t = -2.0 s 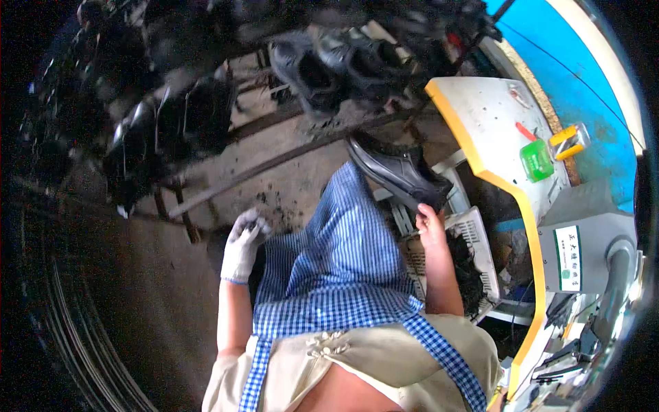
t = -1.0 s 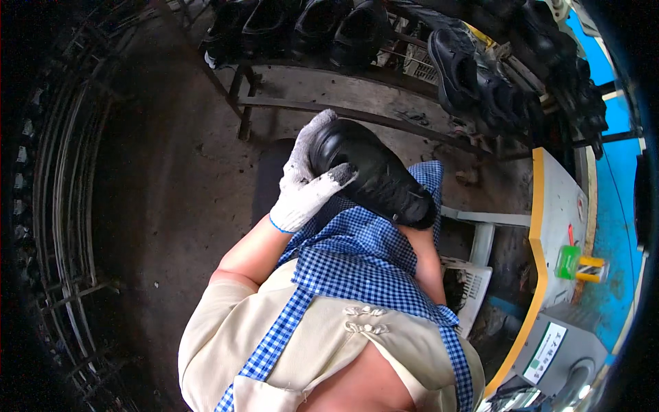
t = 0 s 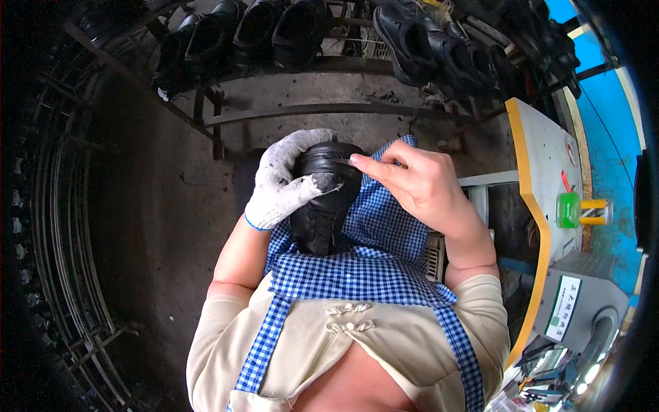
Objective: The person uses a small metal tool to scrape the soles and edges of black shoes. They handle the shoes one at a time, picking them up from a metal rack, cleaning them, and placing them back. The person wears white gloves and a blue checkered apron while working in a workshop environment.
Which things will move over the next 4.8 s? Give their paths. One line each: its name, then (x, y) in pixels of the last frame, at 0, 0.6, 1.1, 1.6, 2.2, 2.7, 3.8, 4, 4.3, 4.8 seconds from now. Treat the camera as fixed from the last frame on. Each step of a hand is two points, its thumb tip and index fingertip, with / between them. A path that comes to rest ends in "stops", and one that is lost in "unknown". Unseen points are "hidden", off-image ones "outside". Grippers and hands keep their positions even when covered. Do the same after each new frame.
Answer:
black leather shoe: (324, 196) (322, 195) (323, 198) (323, 199) (318, 198) (286, 166) (351, 153) (341, 154) (339, 144) (339, 150)
small metal scraper with yellow handle: (355, 163) (362, 161) (366, 164) (367, 159) (370, 152) (374, 206) (414, 148) (398, 158) (379, 156) (379, 163)
left hand: (335, 183)/(327, 140) (329, 183)/(322, 140) (326, 186)/(321, 143) (324, 188)/(319, 145) (317, 186)/(310, 141) (190, 153)/(222, 123) (295, 150)/(294, 132) (335, 161)/(340, 146) (355, 174)/(360, 157) (357, 177)/(361, 158)
right hand: (381, 176)/(357, 160) (391, 176)/(371, 160) (396, 179)/(376, 168) (392, 172)/(376, 157) (384, 168)/(375, 144) (362, 206)/(372, 167) (367, 184)/(395, 121) (365, 179)/(381, 121) (378, 148)/(382, 139) (379, 141)/(389, 139)

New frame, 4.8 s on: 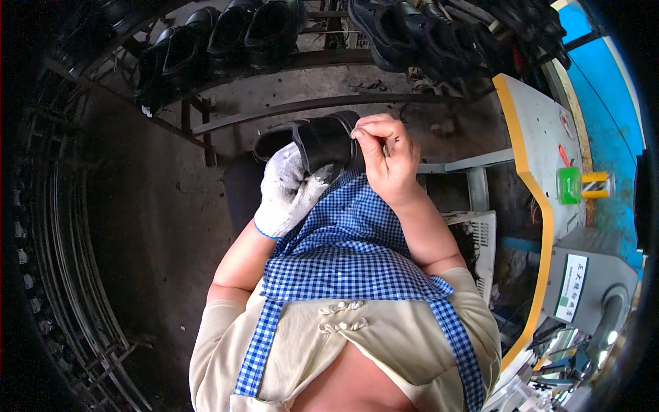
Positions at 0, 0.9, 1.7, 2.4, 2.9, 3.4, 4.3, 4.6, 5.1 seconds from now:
black leather shoe: (314, 146) (293, 132) (466, 117) (456, 74) hidden hidden hidden hidden hidden
black leather shoe: hidden hidden hidden hidden (452, 48) (446, 180) (295, 235) (308, 241) (315, 243)
small metal scraper with yellow handle: (359, 155) (363, 165) hidden hidden hidden hidden (336, 219) (345, 231) (359, 226)
left hand: (335, 172)/(337, 153) (216, 121)/(229, 119) (255, 156)/(268, 150) (275, 161)/(282, 159) (289, 187)/(293, 179) (301, 195)/(312, 189) (312, 225)/(308, 165) (335, 226)/(334, 176) (338, 227)/(336, 182)
right hand: (354, 133)/(364, 130) (342, 177)/(358, 146) (471, 151)/(465, 149) (469, 96)/(466, 97) (448, 69)/(457, 60) (451, 218)/(464, 216) (352, 196)/(331, 188) (362, 215)/(361, 203) (366, 213)/(372, 199)

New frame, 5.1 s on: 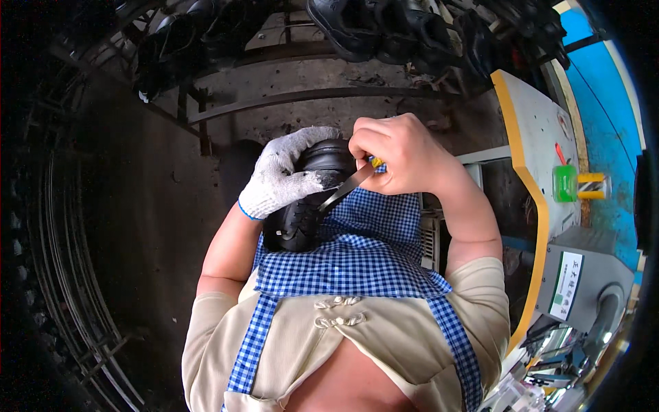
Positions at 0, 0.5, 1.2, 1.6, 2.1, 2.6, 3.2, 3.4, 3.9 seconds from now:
black leather shoe: (309, 198) (309, 157) (314, 153) (328, 154) (320, 155) (314, 154) (309, 153) (312, 151) (303, 157)
small metal scraper with yellow handle: (355, 181) (564, 220) (575, 213) (462, 107) (456, 127) hidden hidden hidden (348, 113)
thin flat metal strip: hidden hidden hidden hidden (378, 96) (350, 112) (580, 195) hidden hidden
left hand: (334, 181)/(333, 140) (299, 109)/(293, 85) (314, 109)/(310, 82) (336, 110)/(332, 85) (329, 109)/(321, 84) (317, 106)/(309, 84) (302, 106)/(296, 79) (305, 105)/(300, 78) (305, 122)/(287, 84)
right hand: (362, 170)/(369, 155) (563, 196)/(565, 201) (575, 194)/(574, 183) (449, 105)/(432, 95) (426, 113)/(417, 103) (374, 152)/(378, 136) (579, 210)/(583, 208) (572, 195)/(580, 200) (376, 139)/(362, 112)

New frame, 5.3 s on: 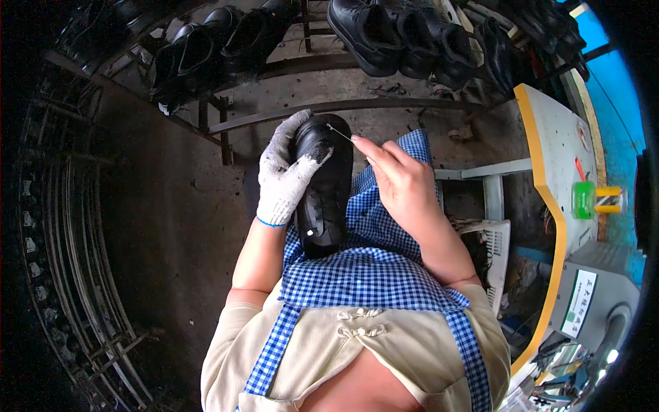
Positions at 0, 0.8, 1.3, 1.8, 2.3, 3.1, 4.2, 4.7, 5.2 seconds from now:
black leather shoe: (323, 185) (323, 187) (319, 186) (323, 186) (322, 187) (320, 188) (320, 185) (292, 166) (328, 195)
small metal scraper with yellow handle: (348, 138) (351, 142) (340, 138) (342, 133) (348, 142) (338, 137) (335, 119) (381, 159) (411, 187)
right hand: (373, 162)/(358, 139) (383, 169)/(361, 145) (369, 163)/(349, 142) (366, 159)/(350, 138) (380, 167)/(361, 146) (350, 158)/(343, 140) (341, 144)/(339, 127) (366, 182)/(371, 140) (382, 200)/(398, 142)

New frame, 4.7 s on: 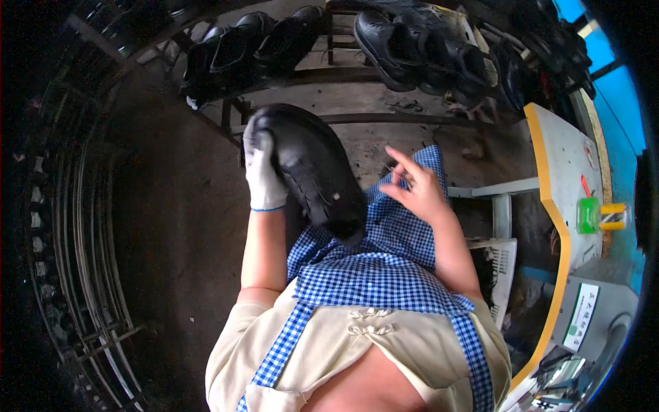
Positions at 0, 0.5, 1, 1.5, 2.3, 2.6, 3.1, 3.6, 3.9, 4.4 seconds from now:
black leather shoe: (311, 171) (344, 203) (378, 160) (409, 149) (372, 155) (370, 157) (370, 134) (442, 168) (491, 142) (488, 73)
small metal scraper with yellow handle: (396, 170) (424, 197) (430, 175) (474, 130) (397, 169) (442, 132) (400, 195) (432, 249) (458, 187) (480, 109)
left hand: (259, 130)/(265, 115) (294, 139)/(329, 133) (326, 158)/(343, 151) (335, 175)/(352, 179) (374, 185)/(379, 170) (373, 181)/(374, 171) (311, 113)/(314, 97) (420, 249)/(432, 241) (429, 210)/(444, 191) (405, 210)/(415, 196)
right hand: (381, 191)/(388, 152) (396, 208)/(414, 153) (383, 199)/(431, 139) (434, 152)/(452, 129) (400, 173)/(402, 153) (409, 151)/(407, 152) (385, 203)/(417, 166) (440, 228)/(424, 215) (494, 190)/(474, 177) (485, 116)/(469, 112)

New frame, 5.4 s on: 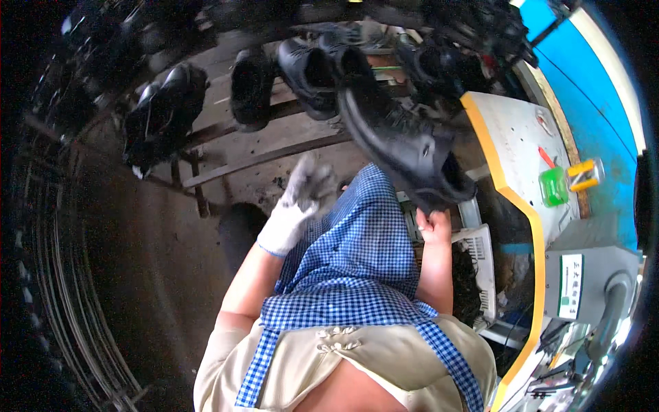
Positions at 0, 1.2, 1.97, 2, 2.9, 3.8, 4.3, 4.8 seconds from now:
black leather shoe: (406, 146) (273, 244) (284, 249) (285, 249) (280, 240) (419, 94) (394, 75) (394, 75)
black leather shoe: (348, 60) (348, 60) (348, 60) (348, 60) (348, 60) (348, 60) (342, 71) (398, 178)
small metal scraper with yellow handle: hidden (310, 195) (311, 204) (311, 204) (349, 190) (377, 146) (386, 132) (443, 170)
left hand: (316, 201)/(317, 165) (291, 220)/(284, 177) (301, 223)/(293, 184) (301, 223)/(293, 184) (286, 212)/(275, 176) (330, 113)/(338, 74) (346, 109)/(350, 88) (372, 167)/(380, 159)
right hand: (429, 214)/(424, 193) (344, 206)/(317, 199) (342, 211)/(317, 203) (343, 212)/(318, 204) (349, 211)/(342, 176) (399, 142)/(433, 127) (351, 142)/(369, 130) (399, 205)/(421, 139)

